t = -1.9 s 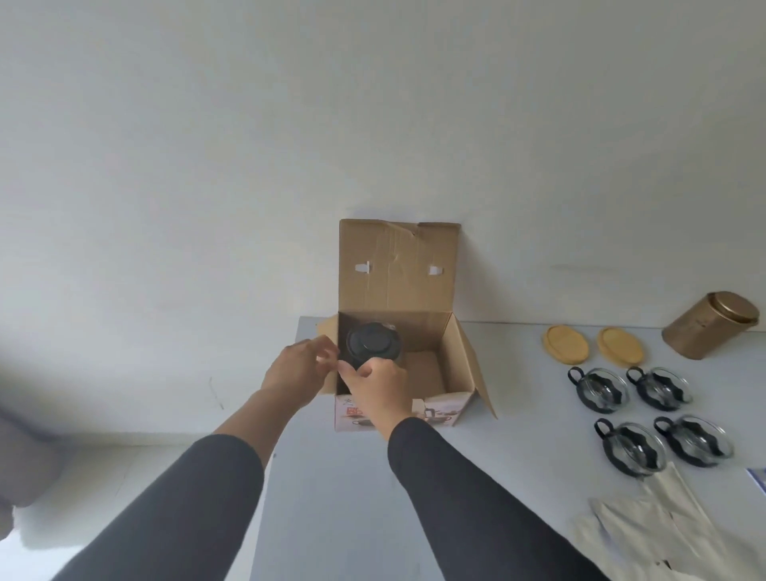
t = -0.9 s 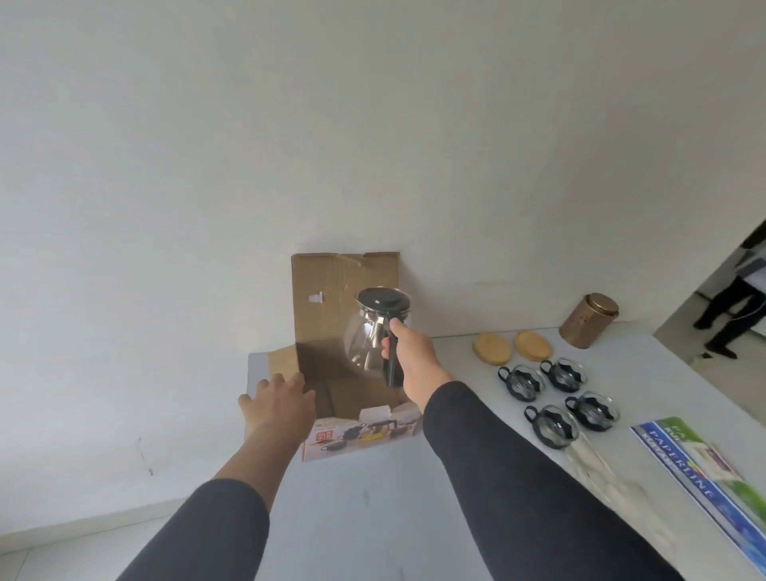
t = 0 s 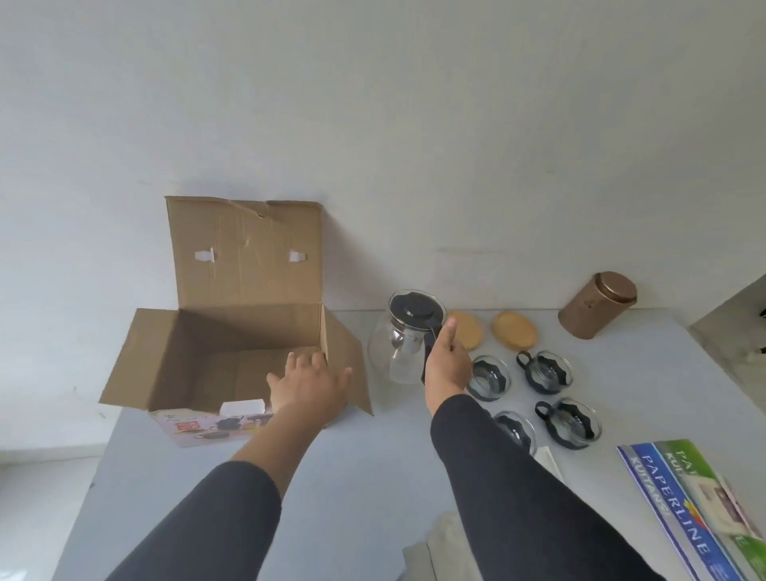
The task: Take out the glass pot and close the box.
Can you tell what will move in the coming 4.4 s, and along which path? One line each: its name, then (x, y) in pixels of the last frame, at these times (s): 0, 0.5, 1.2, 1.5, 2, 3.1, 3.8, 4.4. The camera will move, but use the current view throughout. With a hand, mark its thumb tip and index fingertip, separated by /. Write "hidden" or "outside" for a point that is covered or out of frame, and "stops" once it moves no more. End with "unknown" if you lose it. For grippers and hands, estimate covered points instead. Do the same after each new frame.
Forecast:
red cardboard box: (245, 365) (245, 365) (245, 365) (217, 400) (211, 405) (210, 407) (212, 415) (219, 403)
left hand: (343, 365)/(320, 361) (339, 363)/(323, 372) (155, 412)/(69, 383) (107, 437)/(68, 407) (133, 361)/(146, 365) (39, 300)/(131, 321) (108, 452)/(127, 419) (124, 431)/(139, 403)
right hand: (458, 318)/(436, 336) (447, 332)/(432, 344) (336, 384)/(318, 422) (288, 414)/(325, 411) (276, 387)/(267, 421) (307, 317)/(283, 316) (282, 442)/(273, 426) (274, 416)/(268, 398)

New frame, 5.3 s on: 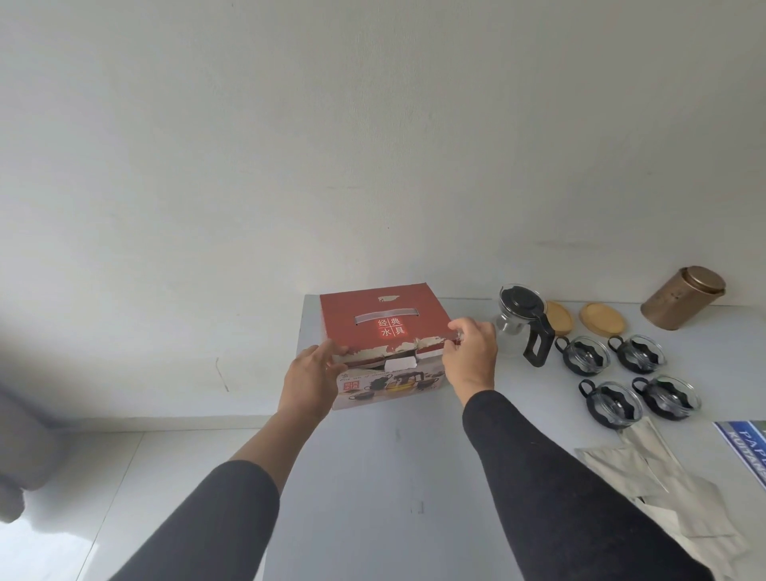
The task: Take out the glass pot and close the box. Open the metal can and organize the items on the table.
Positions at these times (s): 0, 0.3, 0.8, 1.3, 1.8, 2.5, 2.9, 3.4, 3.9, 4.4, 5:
red cardboard box: (385, 343) (386, 343) (385, 344) (378, 340) (385, 344) (384, 343) (381, 343) (377, 323) (366, 308) stops
left hand: (337, 360)/(342, 349) (338, 361)/(344, 352) (335, 361)/(343, 351) (324, 363)/(332, 349) (333, 363)/(342, 351) (336, 360)/(344, 352) (353, 363)/(344, 357) (341, 344)/(354, 297) (332, 319)/(346, 274) (371, 290)/(344, 259) (503, 295)/(469, 264)
right hand: (455, 341)/(451, 324) (454, 351)/(441, 340) (452, 350)/(458, 335) (456, 339)/(446, 322) (463, 350)/(454, 338) (460, 348)/(448, 341) (446, 355)/(445, 358) (419, 333)/(418, 300) (399, 317)/(399, 277) (424, 286)/(449, 266) (552, 312)/(573, 285)

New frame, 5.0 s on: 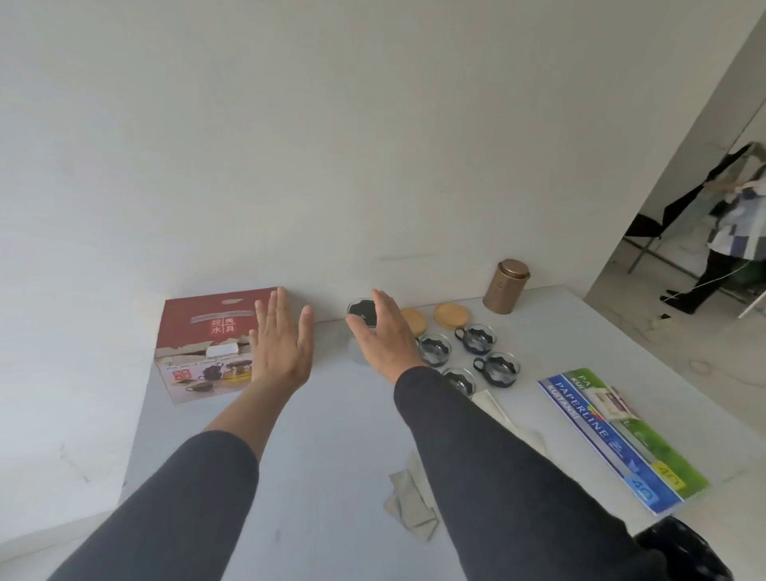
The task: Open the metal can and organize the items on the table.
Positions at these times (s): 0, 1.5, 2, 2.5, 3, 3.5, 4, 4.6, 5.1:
round bronze can lid: (513, 270) (516, 263) (507, 268) (508, 268) (532, 312) (525, 330) (541, 327) stops
left hand: (306, 307)/(281, 285) (516, 293)/(485, 268) (518, 288)/(492, 270) (519, 286)/(500, 271) (505, 328)/(492, 315) (512, 323)/(503, 314) (498, 331)/(480, 317) (481, 408)/(456, 419) (474, 403)/(454, 418)
right hand: (352, 314)/(374, 288) (509, 261)/(510, 254) (496, 271)/(507, 269) (497, 269)/(500, 265) (523, 311)/(527, 309) (516, 344)/(523, 328) (520, 328)/(522, 308) (482, 338)/(478, 311) (469, 349)/(457, 323)

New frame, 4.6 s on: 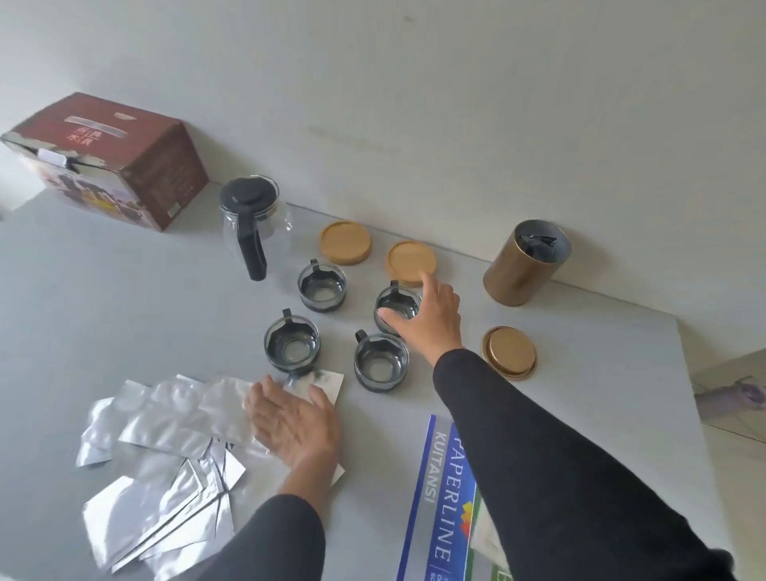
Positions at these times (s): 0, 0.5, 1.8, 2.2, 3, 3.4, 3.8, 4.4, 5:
glass cup with black holder: (399, 309) (395, 304) (464, 391) (464, 391) (464, 391) (464, 391) (464, 388) (455, 304) (416, 253)
round wooden coaster: (412, 261) (412, 261) (412, 261) (411, 260) (393, 312) (400, 317) stops
right hand: (381, 308)/(421, 271) (372, 314)/(391, 273) (432, 298)/(432, 282) (416, 283)/(409, 274) (406, 328)/(405, 328) (431, 339)/(441, 322) (439, 403)/(472, 367) (427, 322)/(463, 279) (394, 267)/(415, 226)

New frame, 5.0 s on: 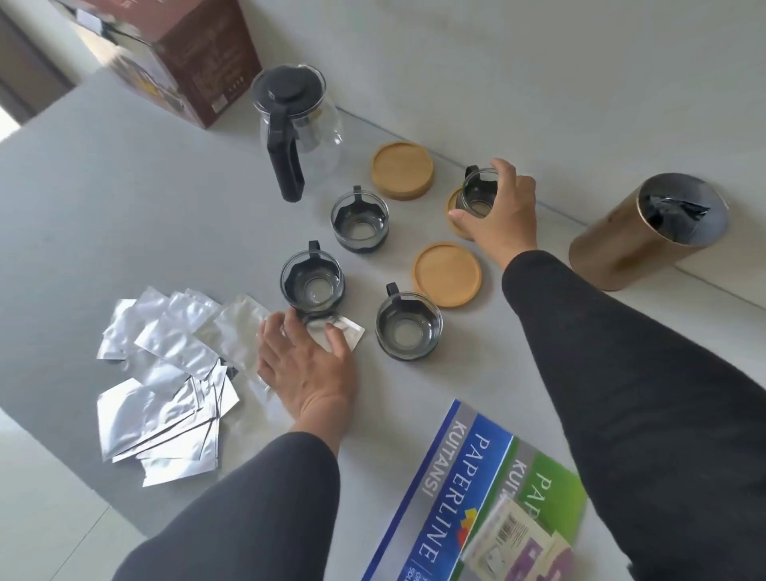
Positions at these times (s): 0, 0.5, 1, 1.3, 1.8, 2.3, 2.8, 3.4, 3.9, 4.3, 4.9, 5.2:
glass cup with black holder: (408, 326) (408, 326) (404, 325) (451, 281) (452, 264) (455, 263) (467, 266) stops
glass cup with black holder: (360, 220) (360, 220) (360, 220) (360, 220) (360, 220) (360, 220) (360, 220) (361, 221) (368, 217) (385, 312) (386, 342) (386, 348)
left hand: (326, 327)/(293, 314) (327, 327)/(293, 314) (327, 327)/(291, 312) (326, 327)/(290, 312) (326, 328)/(291, 313) (324, 327)/(291, 311) (248, 278)/(235, 252) (266, 253)/(241, 221) (265, 254)/(240, 221) (265, 260)/(243, 225) (284, 253)/(250, 219) (299, 263)/(250, 216)
right hand: (450, 211)/(491, 160) (432, 241)/(467, 205) (370, 351)/(410, 294) (419, 302)/(464, 249) (420, 285)/(462, 225) (438, 276)/(488, 224) (352, 230)/(395, 188) (315, 231)/(367, 190) (314, 218)/(384, 180) (326, 313)/(401, 277) (353, 310)/(413, 279) (360, 226)/(401, 194)

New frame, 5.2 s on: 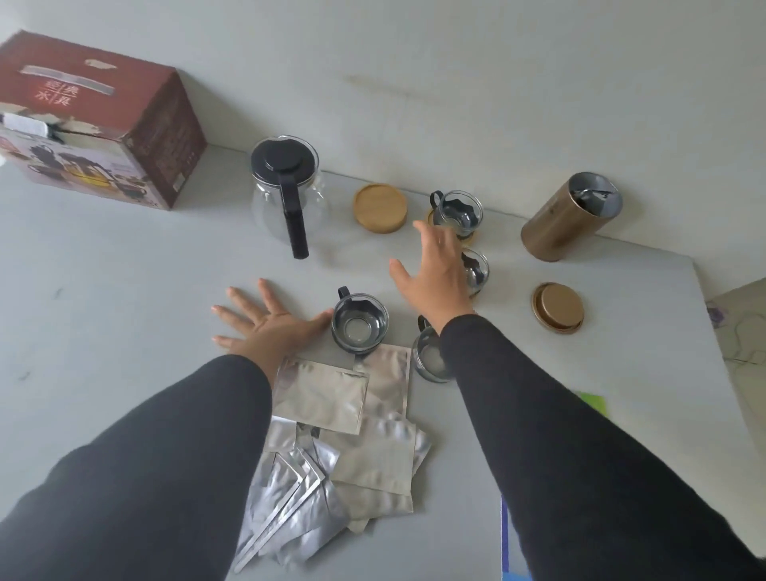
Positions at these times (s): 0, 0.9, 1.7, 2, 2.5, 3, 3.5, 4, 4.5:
glass cup with black holder: (437, 355) (437, 355) (437, 355) (437, 355) (437, 355) (437, 355) (440, 347) (411, 316) (389, 195)
round wooden coaster: (381, 207) (380, 208) (379, 269) stops
left hand: (341, 309)/(266, 281) (336, 307)/(267, 281) (338, 308)/(268, 282) (337, 308)/(265, 280) (336, 306)/(264, 281) (339, 307)/(267, 281) (337, 318)/(273, 284) (321, 318)/(256, 282) (324, 311)/(256, 280)
right hand: (395, 261)/(418, 228) (362, 224)/(387, 185) (368, 263)/(378, 229) (371, 232)/(385, 207) (367, 224)/(387, 209) (381, 222)/(395, 211) (411, 353)/(441, 328) (377, 329)/(417, 287) (361, 211)/(391, 166)

